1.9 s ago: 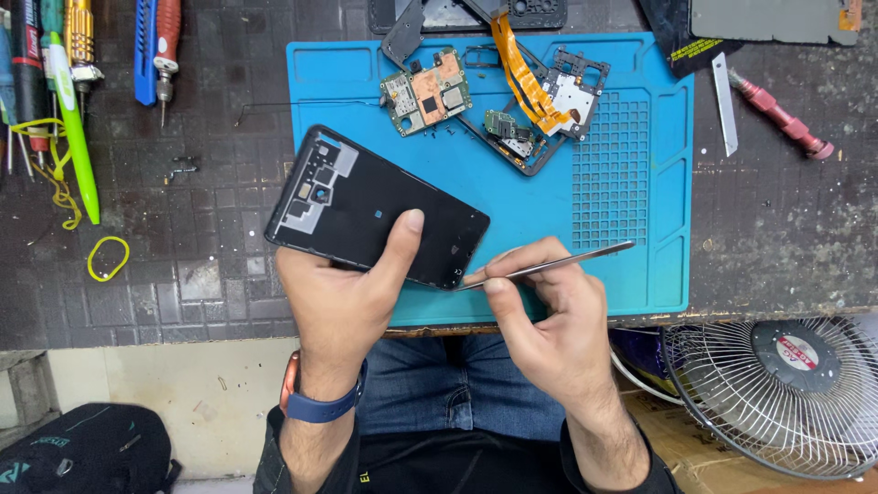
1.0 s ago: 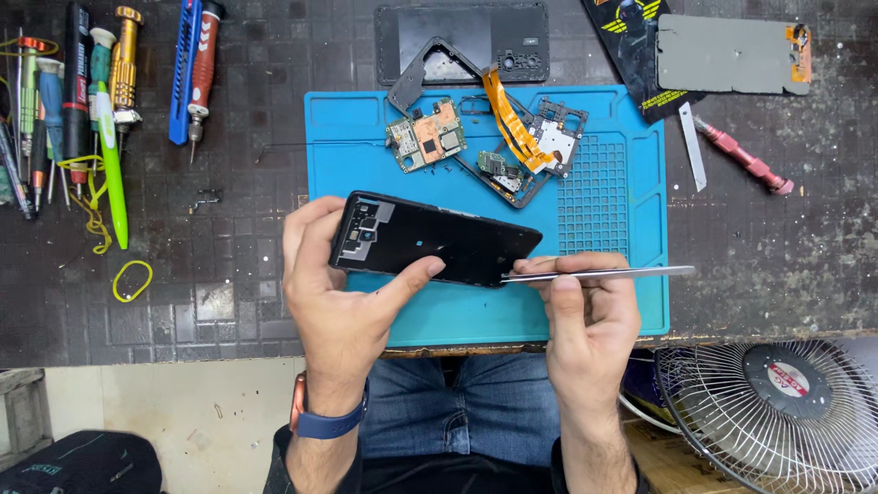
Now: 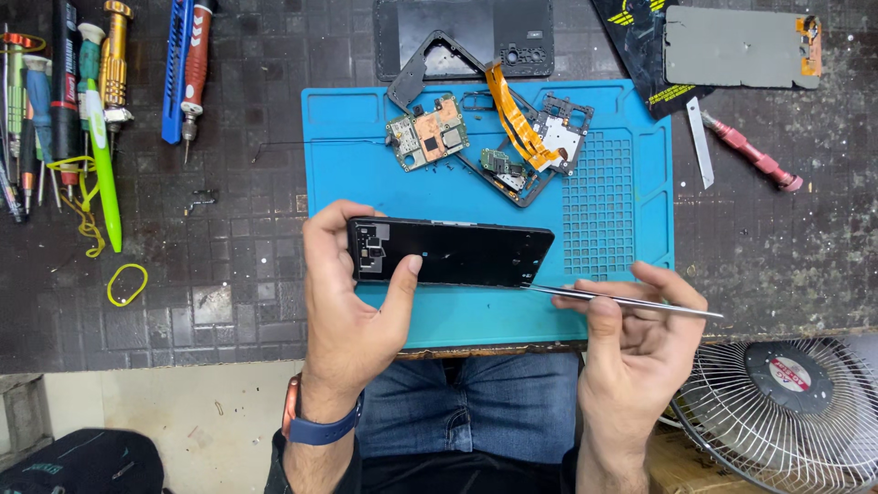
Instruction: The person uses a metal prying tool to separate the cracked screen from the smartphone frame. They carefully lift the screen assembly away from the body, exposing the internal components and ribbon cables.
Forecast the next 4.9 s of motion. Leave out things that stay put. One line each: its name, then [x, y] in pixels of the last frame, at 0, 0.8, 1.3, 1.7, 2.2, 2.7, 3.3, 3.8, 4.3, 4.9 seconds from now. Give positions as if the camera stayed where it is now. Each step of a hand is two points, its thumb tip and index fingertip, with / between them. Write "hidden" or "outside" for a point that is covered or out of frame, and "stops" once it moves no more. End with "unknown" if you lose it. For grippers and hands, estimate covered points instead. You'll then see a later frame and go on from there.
metal tweezers: [626, 302] [639, 313] [626, 318] [625, 314] [656, 326] [630, 327] [629, 321] [616, 298] [621, 302] [637, 304]
left hand: [416, 258]/[368, 207] [457, 265]/[383, 217] stops
right hand: [606, 296]/[626, 277] [633, 300]/[648, 299] [621, 301]/[634, 306] [608, 296]/[625, 302] [636, 304]/[652, 312] [613, 304]/[629, 307] [621, 305]/[638, 304] [609, 284]/[624, 285] [610, 287]/[624, 289] [632, 291]/[649, 287]

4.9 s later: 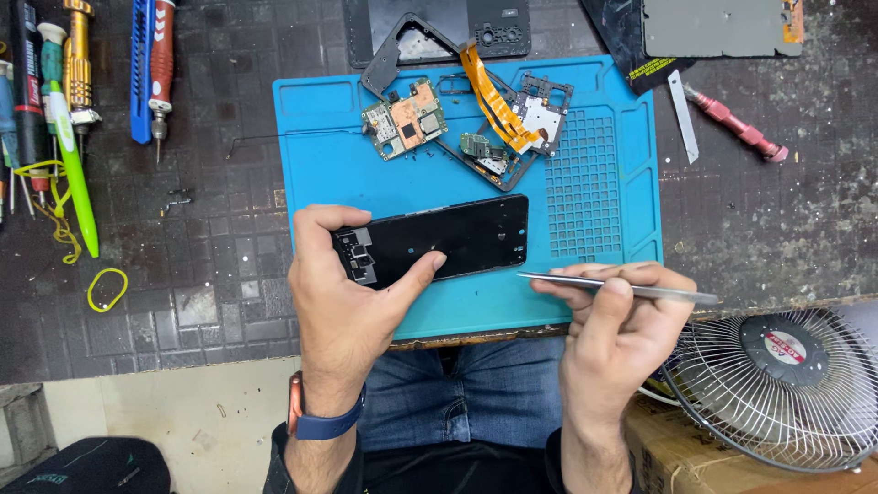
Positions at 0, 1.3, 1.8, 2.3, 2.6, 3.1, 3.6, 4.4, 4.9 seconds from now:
metal tweezers: [617, 287] [606, 278] [618, 289] [614, 277] [597, 273] [621, 289] [614, 280] [614, 272] [619, 282]
right hand: [612, 274]/[629, 269] [577, 275]/[598, 267] [589, 279]/[618, 279] [580, 272]/[602, 267] [569, 266]/[588, 258] [586, 277]/[613, 275] [582, 270]/[605, 262] [576, 263]/[595, 255] [582, 269]/[604, 266]

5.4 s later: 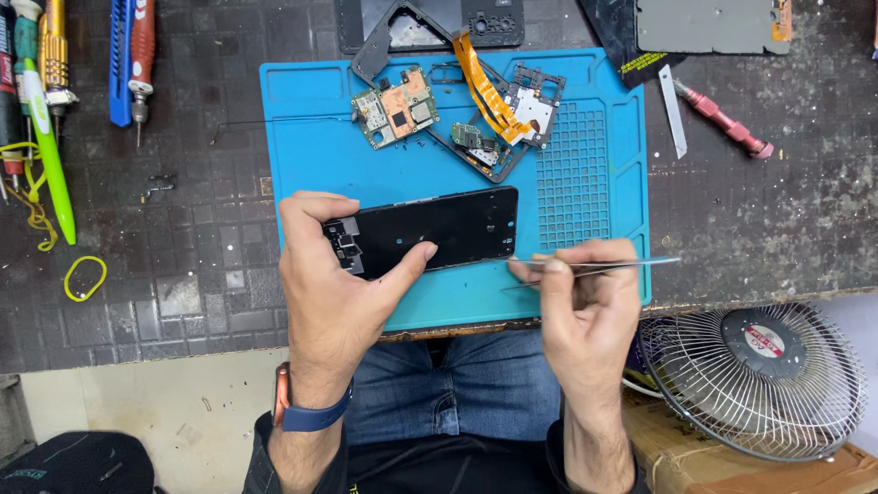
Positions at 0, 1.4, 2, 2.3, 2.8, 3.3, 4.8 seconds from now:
metal tweezers: [591, 266] [603, 266] [611, 271] [611, 269] [593, 260] [604, 276] [612, 288]
right hand: [551, 260]/[566, 252] [560, 256]/[575, 248] [568, 259]/[584, 251] [563, 256]/[578, 250] [545, 255]/[552, 247] [563, 266]/[569, 262] [569, 277]/[590, 268]

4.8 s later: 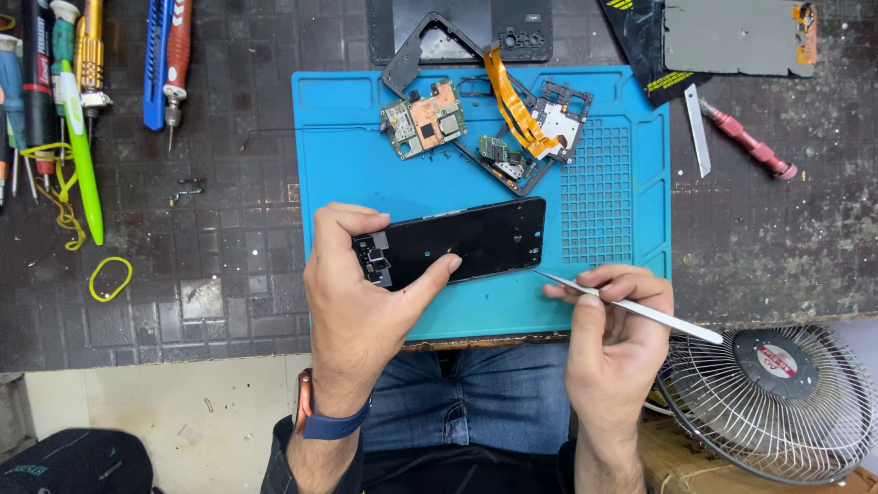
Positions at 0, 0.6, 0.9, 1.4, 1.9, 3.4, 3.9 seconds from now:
black smartphone frame: [450, 244] [450, 243] [451, 243] [451, 242] [450, 242] [461, 252] [470, 257]
metal tweezers: [630, 305] [623, 293] [623, 294] [620, 288] [601, 280] [632, 272] [630, 269]
left hand: [450, 259]/[375, 220] [451, 258]/[376, 221] [451, 258]/[376, 221] [451, 257]/[376, 220] [450, 258]/[375, 218] [440, 247]/[392, 227] [432, 275]/[420, 260]
right hand: [587, 292]/[608, 285] [581, 284]/[606, 273] [582, 280]/[607, 273] [572, 277]/[586, 270] [555, 278]/[566, 265] [596, 272]/[598, 262] [590, 268]/[598, 258]

